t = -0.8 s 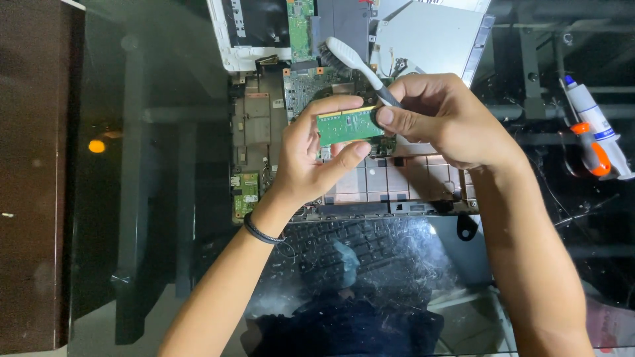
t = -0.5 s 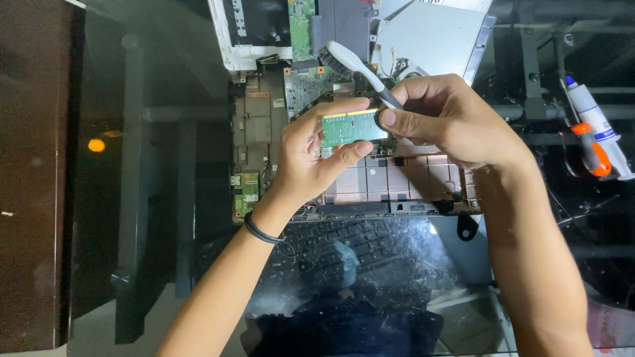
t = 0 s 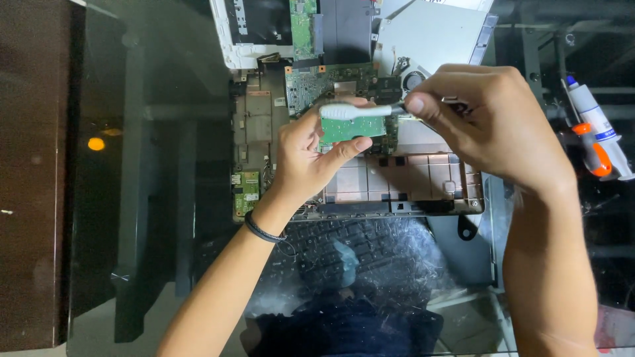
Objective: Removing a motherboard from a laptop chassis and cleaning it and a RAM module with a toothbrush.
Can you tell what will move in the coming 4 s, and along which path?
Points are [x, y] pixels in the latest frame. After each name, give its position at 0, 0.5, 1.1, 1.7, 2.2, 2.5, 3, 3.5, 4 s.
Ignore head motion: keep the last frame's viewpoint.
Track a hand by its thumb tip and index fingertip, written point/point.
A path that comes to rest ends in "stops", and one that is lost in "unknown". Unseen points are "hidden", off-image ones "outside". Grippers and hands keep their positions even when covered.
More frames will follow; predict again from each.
white and gray toothbrush: [382, 110] [379, 135] [379, 131] [399, 128] [412, 111] [421, 111] [435, 119] [436, 131] [438, 99]
right hand: [408, 100]/[419, 112] [398, 125]/[408, 129] [400, 121]/[409, 125] [422, 119]/[437, 125] [437, 98]/[451, 113] [447, 106]/[465, 117] [459, 110]/[465, 115] [460, 123]/[461, 123] [461, 95]/[484, 107]

